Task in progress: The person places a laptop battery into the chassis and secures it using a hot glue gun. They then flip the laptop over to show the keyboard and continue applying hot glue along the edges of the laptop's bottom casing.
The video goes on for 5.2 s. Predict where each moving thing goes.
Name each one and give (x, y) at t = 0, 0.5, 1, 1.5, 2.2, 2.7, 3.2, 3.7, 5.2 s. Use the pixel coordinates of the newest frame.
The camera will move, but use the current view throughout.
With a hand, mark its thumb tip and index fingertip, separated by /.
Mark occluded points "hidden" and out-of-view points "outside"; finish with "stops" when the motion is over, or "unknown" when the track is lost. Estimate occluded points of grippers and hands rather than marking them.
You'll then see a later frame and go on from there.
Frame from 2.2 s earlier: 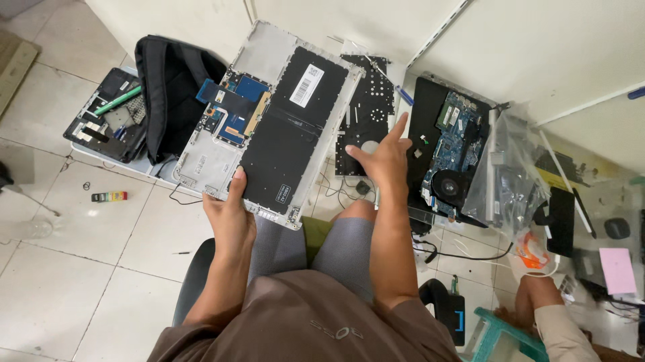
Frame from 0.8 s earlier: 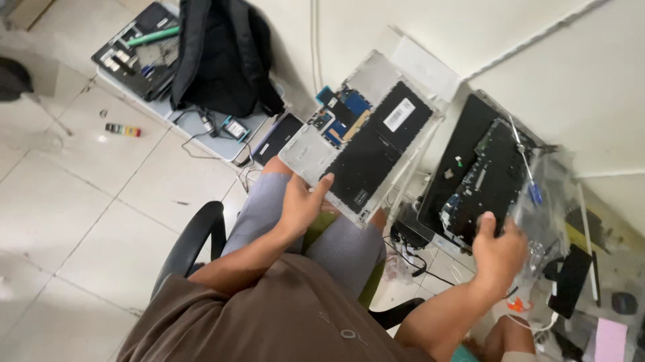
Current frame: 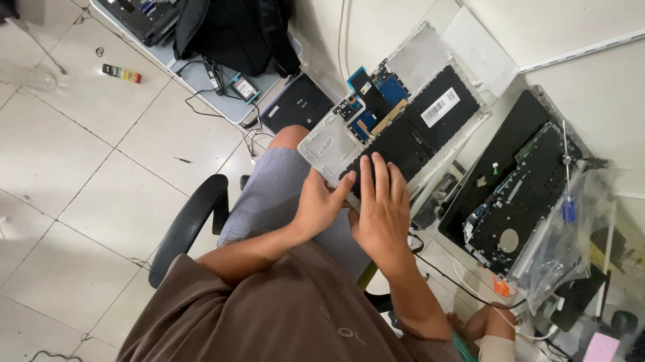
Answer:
silver laptop top case with keyboard: (395, 119) (397, 121) (406, 124) (406, 126) (406, 128) (398, 128) (398, 130) (393, 115) (404, 118)
left hand: (351, 176)/(337, 167) (352, 174)/(334, 158) (339, 156)/(347, 137) (369, 154)/(359, 146) (369, 168)/(379, 132) (362, 192)/(358, 188) (354, 186)/(347, 183) (338, 180)/(327, 170) (347, 178)/(334, 168)
right hand: (354, 214)/(367, 166) (356, 221)/(365, 164) (371, 219)/(372, 169) (369, 218)/(368, 171) (368, 217)/(375, 168) (361, 222)/(371, 170) (359, 225)/(366, 174) (521, 297)/(543, 281) (543, 298)/(551, 294)

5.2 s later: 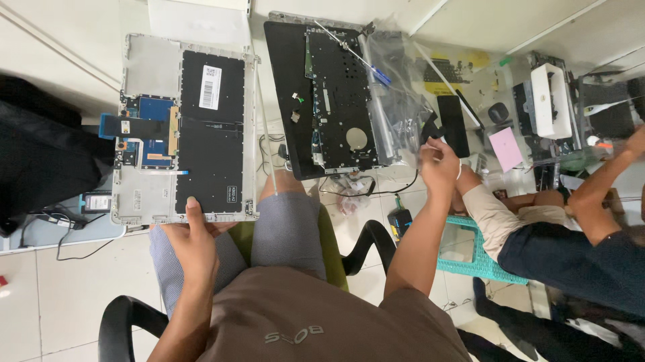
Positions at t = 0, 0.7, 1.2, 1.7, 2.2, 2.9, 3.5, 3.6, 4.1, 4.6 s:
silver laptop top case with keyboard: (188, 129) (180, 133) (186, 132) (185, 141) (179, 143) (184, 141) (177, 157) (174, 159) (180, 154) (174, 145)
black and green hot glue gun: (431, 129) (428, 122) (437, 126) (483, 139) (510, 199) (339, 174) (321, 174) (313, 176) (234, 192) (233, 179)
left hand: (190, 214)/(178, 214) (186, 214)/(174, 212) (190, 212)/(176, 207) (193, 214)/(162, 205) (195, 213)/(172, 206) (196, 222)/(184, 218) (180, 227)/(174, 221) (178, 230)/(169, 222) (201, 222)/(199, 236) (197, 203)/(194, 222)
right hand: (429, 154)/(433, 146) (422, 137)/(431, 152) (429, 139)/(435, 151) (477, 153)/(483, 151) (477, 203)/(485, 195) (337, 209)/(330, 188) (324, 210)/(310, 204) (318, 211)/(308, 200) (248, 216)/(248, 208) (249, 198)/(242, 176)

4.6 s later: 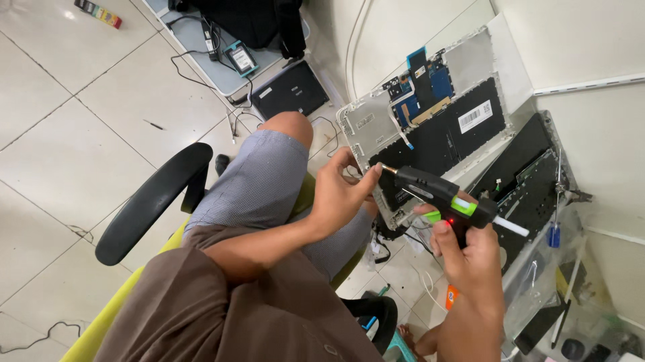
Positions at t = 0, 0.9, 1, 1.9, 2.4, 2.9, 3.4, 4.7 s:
silver laptop top case with keyboard: (428, 123) (427, 123) (427, 123) (461, 146) (444, 109) (496, 136) (545, 214) (535, 205)
black and green hot glue gun: (443, 197) (422, 177) (424, 178) (516, 281) (468, 191) (443, 169) (471, 153) (471, 153)
left hand: (380, 172)/(357, 178) (374, 172)/(356, 170) (374, 171)/(357, 171) (410, 191)/(384, 134) (330, 167)/(322, 131) (347, 171)/(346, 169) (376, 213)/(421, 226) (385, 225)/(394, 204)
right hand: (444, 226)/(442, 198) (434, 207)/(435, 180) (436, 207)/(437, 181) (488, 256)/(496, 268) (446, 203)/(466, 205) (429, 178)/(459, 174) (501, 202)/(508, 170) (514, 260)/(505, 250)

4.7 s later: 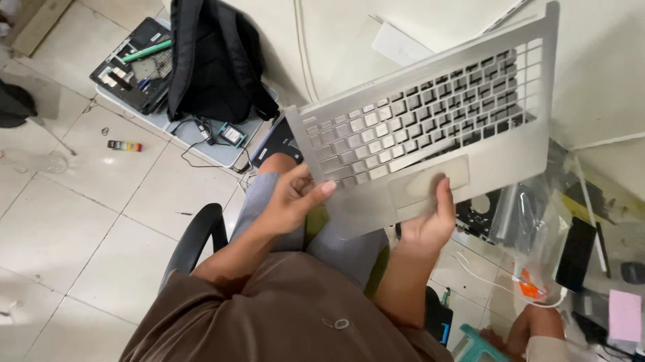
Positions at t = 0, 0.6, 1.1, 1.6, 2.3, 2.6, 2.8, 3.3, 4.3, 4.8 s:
silver laptop top case with keyboard: (431, 136) (368, 184) (356, 182) (358, 180) (386, 191) (391, 193) (394, 195) (397, 204) (395, 208) (372, 210)
left hand: (332, 194)/(334, 178) (275, 163)/(287, 159) (269, 157)/(283, 155) (296, 190)/(279, 158) (309, 205)/(297, 179) (319, 193)/(306, 179) (320, 189)/(308, 192) (330, 200)/(290, 211) (323, 199)/(316, 209) (308, 196)/(301, 197)
right hand: (446, 184)/(443, 181) (506, 236)/(492, 229) (459, 208)/(449, 209) (455, 205)/(448, 205) (479, 218)/(471, 204) (484, 226)/(470, 235) (485, 228)/(472, 225) (485, 239)/(474, 242) (489, 248)/(495, 223) (470, 247)/(465, 247)

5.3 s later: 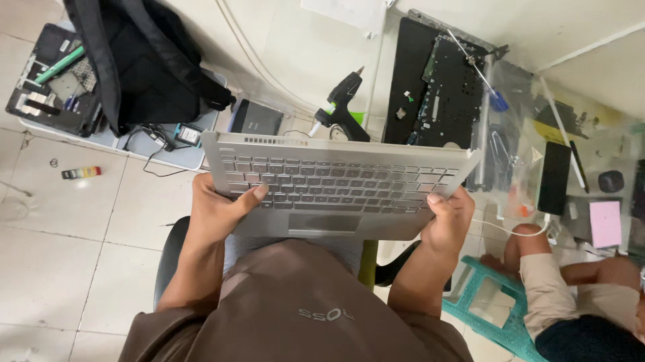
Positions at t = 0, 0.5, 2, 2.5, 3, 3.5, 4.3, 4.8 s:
silver laptop top case with keyboard: (336, 187) (337, 186) (391, 114) (271, 102) (228, 73) (252, 69) (253, 96) (258, 95)
left hand: (266, 193)/(258, 197) (264, 191)/(257, 197) (259, 130)/(285, 138) (304, 161)/(328, 171) (282, 213)/(334, 198) (295, 172)/(286, 164) (277, 170)/(280, 174) (281, 168)/(284, 187)
right hand: (431, 201)/(434, 194) (424, 199)/(432, 189) (365, 210)/(390, 179) (335, 149)/(380, 77) (342, 133)/(341, 143) (318, 136)/(317, 141) (292, 166)/(297, 145) (295, 169)/(305, 149)

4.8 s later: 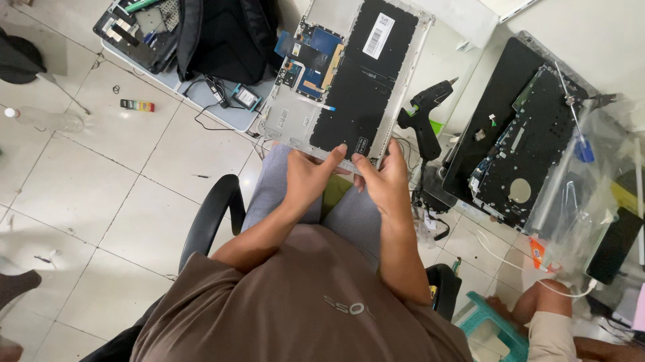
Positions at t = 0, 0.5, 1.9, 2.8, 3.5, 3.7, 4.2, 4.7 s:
silver laptop top case with keyboard: (345, 78) (346, 76) (368, 84) (366, 88) stops
black and green hot glue gun: (425, 109) (428, 108) (422, 155) (432, 176) (452, 171) (466, 174) (472, 176) (473, 176)
left hand: (346, 156)/(342, 175) (334, 155)/(334, 155) (362, 167)/(348, 159) (368, 171)/(362, 173) (366, 177)/(355, 165) (365, 174)/(352, 165) stops
right hand: (357, 161)/(371, 144) (411, 146)/(441, 121) (402, 173)/(397, 157) (431, 198)/(445, 164) (452, 183)/(436, 202) (469, 198)/(461, 197) (474, 193)/(478, 185) (476, 194)/(481, 184)

